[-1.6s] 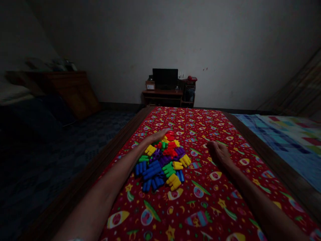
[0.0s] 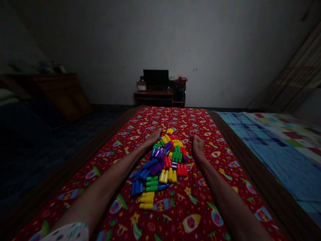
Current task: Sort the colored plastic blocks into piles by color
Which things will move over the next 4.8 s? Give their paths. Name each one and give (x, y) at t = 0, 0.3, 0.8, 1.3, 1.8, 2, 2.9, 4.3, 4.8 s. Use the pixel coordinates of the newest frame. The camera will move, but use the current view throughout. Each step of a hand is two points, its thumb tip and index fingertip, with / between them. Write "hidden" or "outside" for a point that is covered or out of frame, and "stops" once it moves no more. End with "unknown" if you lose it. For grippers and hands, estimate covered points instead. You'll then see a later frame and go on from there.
pile of colored plastic blocks: (161, 165) (163, 164) (170, 156) (173, 142) (167, 141) (174, 143) (172, 144) (167, 141) (167, 141)
yellow plastic block: hidden hidden hidden hidden hidden hidden (188, 137) (199, 132) (206, 133)
left hand: (161, 126)/(166, 129) (176, 129)/(181, 133) (157, 202)/(171, 198) (172, 165)/(183, 160) (185, 163)/(192, 159) (169, 157)/(177, 150) (150, 136)/(151, 129) (147, 137)/(150, 136) (146, 138)/(150, 137)
right hand: (195, 134)/(188, 137) (197, 134)/(190, 137) (197, 134)/(191, 137) (198, 133)/(192, 136) (201, 134)/(196, 135) (201, 135)/(195, 135) (192, 142)/(193, 144) (201, 133)/(200, 130) (211, 128)/(210, 127)

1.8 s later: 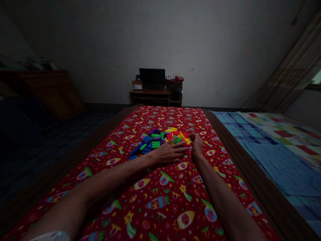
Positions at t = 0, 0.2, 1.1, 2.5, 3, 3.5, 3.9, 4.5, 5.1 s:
pile of colored plastic blocks: (161, 140) (169, 142) (167, 143) (161, 140) stops
yellow plastic block: hidden hidden (183, 137) (194, 131) (201, 132) (209, 133) stops
yellow plastic block: hidden hidden hidden (171, 130) (171, 130) (170, 128) (205, 125) (207, 130) (207, 130)
yellow plastic block: hidden hidden (173, 128) (173, 128) (173, 128) (173, 128) (173, 128) (173, 128) (203, 126)
left hand: (180, 162)/(187, 158) (164, 157)/(172, 150) (145, 135)/(146, 128) (142, 137)/(145, 136) stops
right hand: (196, 134)/(191, 135) (196, 134)/(190, 135) (188, 141)/(188, 144) (196, 132)/(195, 130) (206, 127)/(205, 126) (173, 130)/(172, 130) (208, 127)/(206, 126) (173, 127)/(172, 125) (204, 128)/(203, 127)

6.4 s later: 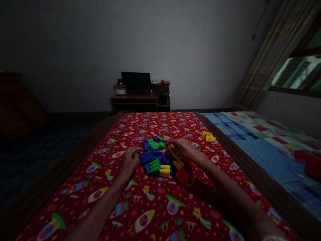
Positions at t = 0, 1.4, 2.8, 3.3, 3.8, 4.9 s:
yellow plastic block: (171, 149) (206, 138) hidden hidden hidden hidden
yellow plastic block: (176, 156) (203, 132) (204, 125) (215, 138) (215, 138) hidden
yellow plastic block: (165, 171) (165, 171) (165, 171) (165, 171) (160, 177) (198, 139)
right hand: (173, 148)/(170, 145) (203, 133)/(202, 131) (205, 127)/(203, 127) (216, 128)/(214, 130) (163, 180)/(159, 174) (212, 133)/(208, 130)

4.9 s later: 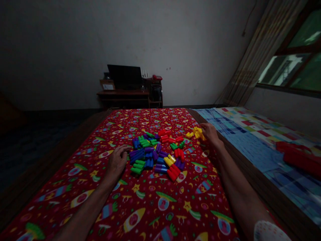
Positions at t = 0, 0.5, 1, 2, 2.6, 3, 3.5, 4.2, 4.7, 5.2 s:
yellow plastic block: (170, 161) (170, 161) (170, 161) (170, 161) (170, 161) (170, 161) (190, 136) stops
right hand: (203, 129)/(199, 126) (210, 132)/(207, 130) (208, 133)/(205, 130) (192, 129)/(188, 129) (190, 135)/(188, 136) (170, 159)/(166, 158) (186, 130)/(183, 129) (193, 131)/(190, 132) (161, 144)/(157, 143) (149, 146)/(148, 141)

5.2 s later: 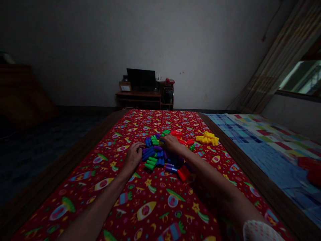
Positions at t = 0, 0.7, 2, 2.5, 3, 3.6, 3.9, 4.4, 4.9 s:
pile of colored plastic blocks: (161, 155) (161, 155) (161, 155) (161, 155) (169, 154) (167, 156) (164, 160) stops
yellow plastic block: (167, 146) (167, 146) (185, 139) (212, 141) (210, 145) (210, 145) (210, 145) hidden hidden
left hand: (141, 149)/(146, 147) (140, 149)/(146, 147) (141, 148)/(146, 147) (140, 148)/(145, 147) (140, 149)/(145, 146) (138, 148)/(142, 142) (138, 144)/(140, 139) (138, 145)/(140, 140) (138, 146)/(141, 142)
right hand: (161, 145)/(160, 141) (208, 133)/(208, 132) (183, 141)/(179, 138) (210, 141)/(209, 139) (188, 134)/(185, 138) (169, 125)/(165, 128) (159, 142)/(152, 143) (193, 140)/(189, 138) (198, 137)/(197, 138)

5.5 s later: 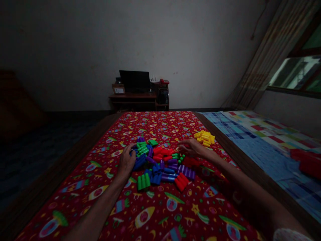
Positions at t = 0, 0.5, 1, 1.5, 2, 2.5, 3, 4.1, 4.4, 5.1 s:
red plastic block: hidden (158, 149) (161, 147) (170, 142) (161, 146) (181, 137) (183, 134) stops
red plastic block: hidden hidden (155, 157) (155, 157) (153, 153) (149, 150) (152, 151) (169, 145) (177, 141) (178, 137)
left hand: (134, 151)/(138, 145) (134, 151)/(137, 145) (134, 151)/(137, 145) (134, 151)/(137, 145) (151, 154)/(155, 150) (150, 153)/(151, 152) (153, 155)/(152, 155) (146, 152)/(153, 155) stops
right hand: (181, 147)/(178, 147) (171, 160)/(167, 149) (162, 157)/(161, 154) (173, 139)/(172, 140) (163, 146)/(159, 144) (183, 135)/(182, 134) (158, 151)/(154, 150) (168, 144)/(165, 140) (177, 137)/(174, 133) (170, 147)/(167, 146)

